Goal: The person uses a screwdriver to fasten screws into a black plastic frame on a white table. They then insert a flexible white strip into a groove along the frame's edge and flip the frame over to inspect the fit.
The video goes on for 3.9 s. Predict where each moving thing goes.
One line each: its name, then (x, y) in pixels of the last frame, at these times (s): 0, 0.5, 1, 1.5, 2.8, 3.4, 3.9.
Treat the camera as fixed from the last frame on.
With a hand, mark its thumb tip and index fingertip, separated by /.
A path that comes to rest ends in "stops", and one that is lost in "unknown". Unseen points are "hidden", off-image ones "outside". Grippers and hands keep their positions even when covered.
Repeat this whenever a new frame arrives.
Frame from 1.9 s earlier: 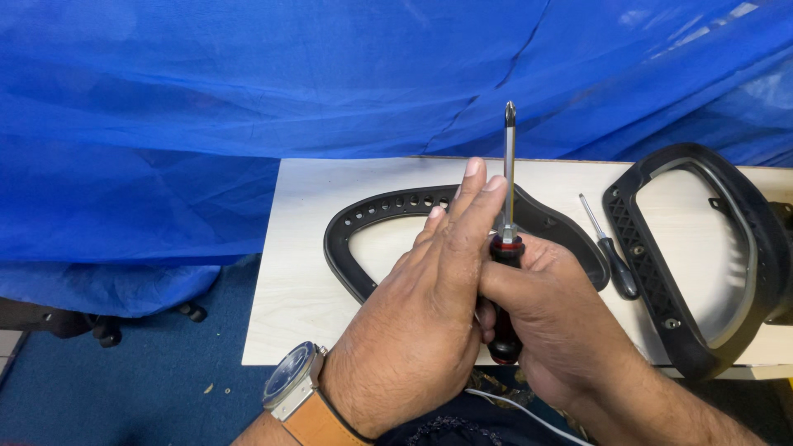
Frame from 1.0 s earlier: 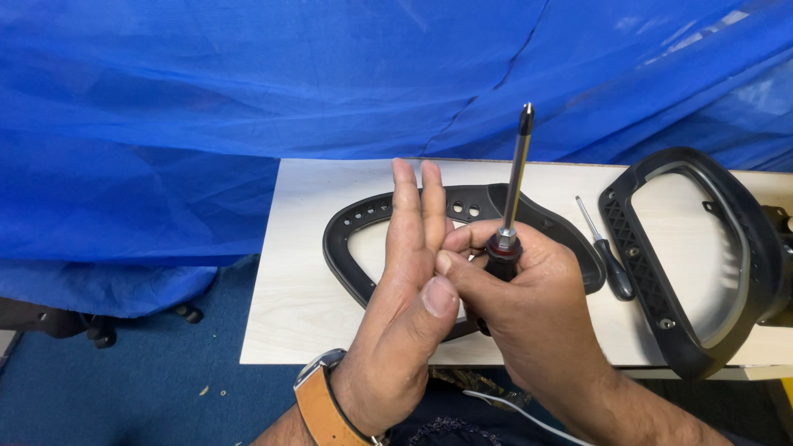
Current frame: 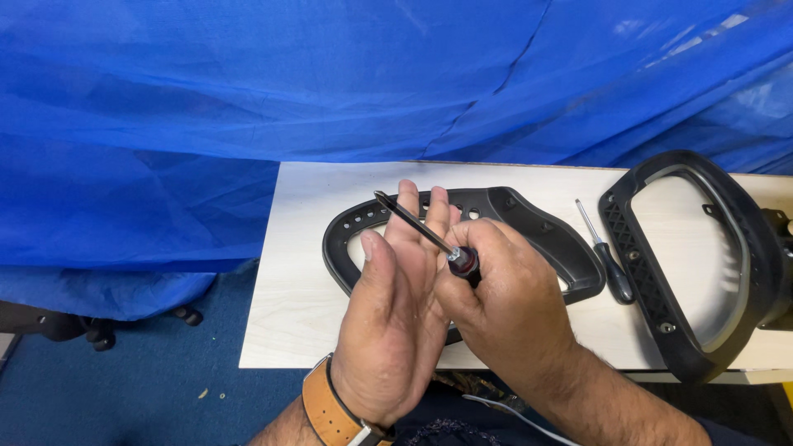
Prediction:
large red and black screwdriver: (457, 256) (476, 245) (485, 245) (521, 234) (510, 241) (498, 251) (500, 252)
small silver screw: hidden hidden (452, 244) (452, 244) (333, 262) (153, 139) (262, 165)
left hand: (353, 226)/(413, 193) (409, 228)/(454, 203) (439, 240)/(459, 250) (440, 242)/(458, 244) (315, 256)/(363, 303) (185, 206)/(264, 248) (231, 214)/(289, 241)
right hand: (450, 262)/(455, 250) (467, 252)/(470, 234) (463, 245)/(473, 235) (465, 251)/(470, 239) (462, 263)/(454, 260) (451, 271)/(452, 278) (452, 273)/(450, 279)

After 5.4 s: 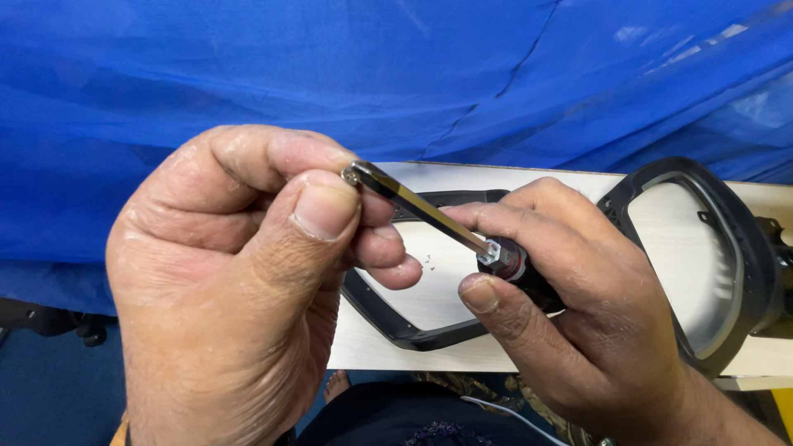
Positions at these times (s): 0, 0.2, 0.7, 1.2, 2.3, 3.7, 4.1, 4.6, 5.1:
large red and black screwdriver: (492, 254) (495, 246) (491, 251) (543, 239) (492, 248) (458, 267) (439, 263) (406, 264) (399, 266)
small silver screw: (351, 176) (419, 197) hidden hidden hidden hidden hidden hidden hidden
left hand: (322, 177)/(335, 165) (394, 206)/(409, 192) (442, 278)/(432, 275) (458, 297)/(444, 298) (356, 303)/(325, 298) (347, 261)/(336, 261) (349, 276)/(338, 255) (348, 266)/(340, 260) (347, 254)/(347, 261)
right hand: (466, 291)/(460, 213) (459, 281)/(446, 240) (455, 272)/(460, 287) (512, 245)/(513, 253) (480, 263)/(490, 263) (466, 277)/(461, 258) (449, 264)/(452, 245) (418, 268)/(421, 248) (406, 273)/(408, 253)

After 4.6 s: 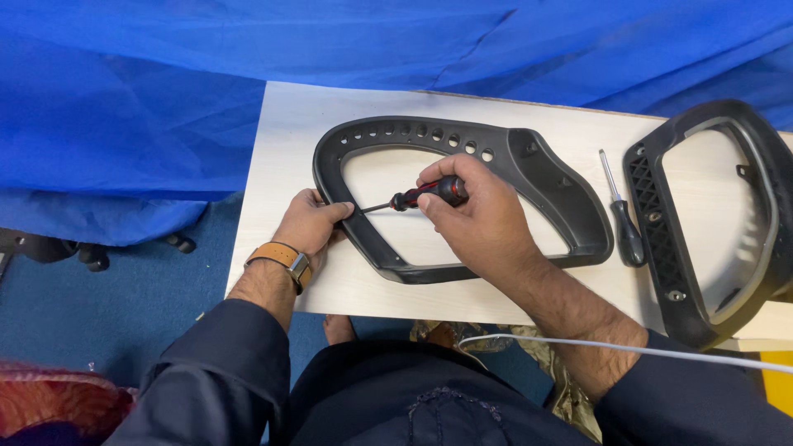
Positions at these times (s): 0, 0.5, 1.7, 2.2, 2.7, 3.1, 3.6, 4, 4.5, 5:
large red and black screwdriver: (411, 198) (404, 199) (490, 196) (490, 187) (528, 195) (534, 201) (530, 195) (492, 195) (419, 204) (516, 153)
small silver screw: (358, 211) (358, 211) (422, 188) (406, 175) hidden hidden hidden hidden hidden hidden
left hand: (349, 203)/(341, 197) (349, 191)/(349, 199) (354, 204)/(324, 199) (414, 183)/(403, 175) (423, 179)/(424, 174) (426, 184)/(433, 180) (427, 186)/(434, 179) (331, 184)/(303, 164) (352, 209)/(335, 207) (351, 188)/(356, 198)
right hand: (424, 202)/(428, 181) (411, 207)/(414, 185) (525, 186)/(515, 200) (534, 179)/(518, 190) (575, 191)/(561, 201) (574, 197)/(562, 204) (570, 192)/(561, 197) (527, 190)/(523, 189) (432, 203)/(439, 186) (546, 149)/(552, 138)

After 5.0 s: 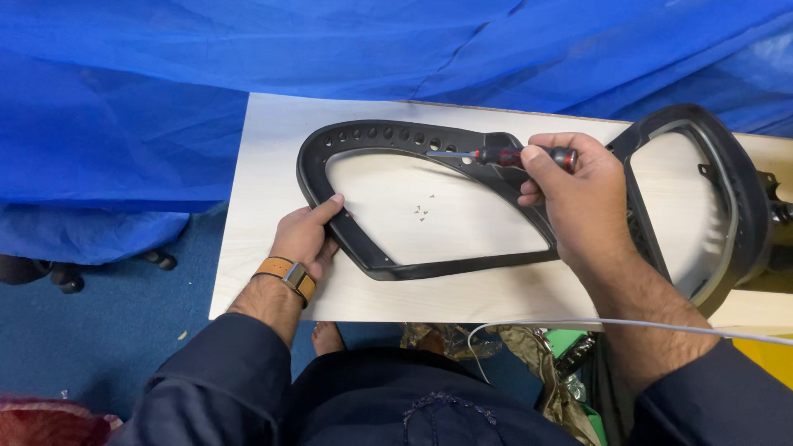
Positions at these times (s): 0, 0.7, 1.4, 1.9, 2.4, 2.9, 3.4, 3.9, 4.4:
large red and black screwdriver: (498, 156) (393, 200) (380, 196) (360, 194) (354, 198) (367, 200) (367, 188) (377, 194) (370, 193)
left hand: (338, 194)/(342, 204) (332, 198)/(341, 213) (340, 200)/(345, 213) (345, 201)/(347, 215) (344, 201)/(348, 213) (346, 202)/(351, 214) (346, 204)/(351, 215) (345, 203)/(349, 213) (347, 202)/(351, 219)
right hand: (526, 152)/(531, 142) (403, 194)/(413, 177) (384, 199)/(414, 189) (367, 207)/(370, 184) (344, 186)/(361, 175) (367, 193)/(403, 185) (378, 193)/(391, 177) (381, 195)/(400, 188) (384, 202)/(407, 183)

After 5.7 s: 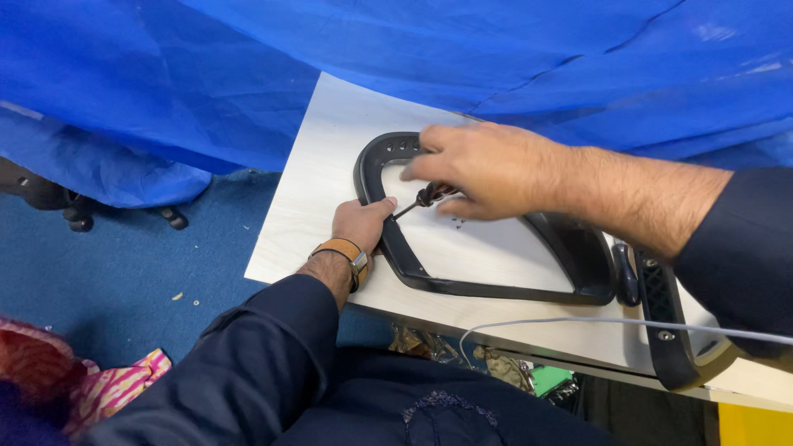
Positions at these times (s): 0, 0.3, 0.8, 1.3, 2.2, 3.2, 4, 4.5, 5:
right hand: (439, 216)/(406, 177) (427, 168)/(472, 178) (411, 213)/(428, 167) (444, 172)/(466, 149) (462, 124)/(471, 134) (434, 178)/(449, 138) (448, 184)/(472, 162) (438, 186)/(459, 158) (457, 192)/(483, 172)

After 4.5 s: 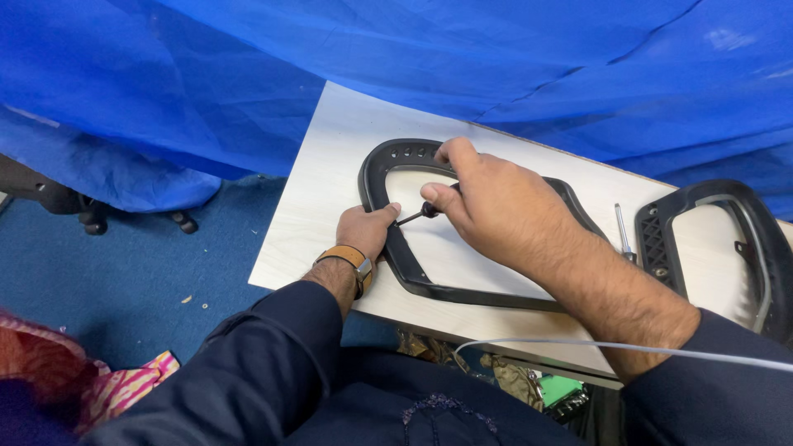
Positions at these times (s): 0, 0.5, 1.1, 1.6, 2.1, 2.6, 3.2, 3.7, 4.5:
large red and black screwdriver: (430, 208) (437, 209) (441, 198) (436, 199) (444, 193) (450, 196) (487, 192) (501, 195) (556, 228)
small silver screw: (396, 224) (399, 224) (399, 223) (397, 223) (398, 223) (399, 224) (398, 227) (420, 224) (455, 217)
left hand: (396, 204)/(396, 216) (399, 204)/(397, 217) (396, 205)/(395, 218) (396, 204)/(394, 215) (397, 205)/(395, 216) (399, 205)/(396, 217) (397, 208)/(394, 224) (390, 199)/(367, 195) (456, 212)/(453, 221)
right hand: (434, 192)/(455, 164) (454, 198)/(480, 177) (449, 192)/(439, 144) (440, 212)/(447, 164) (443, 198)/(469, 175) (463, 187)/(473, 154) (516, 176)/(525, 161) (542, 184)/(549, 173) (608, 226)/(612, 218)

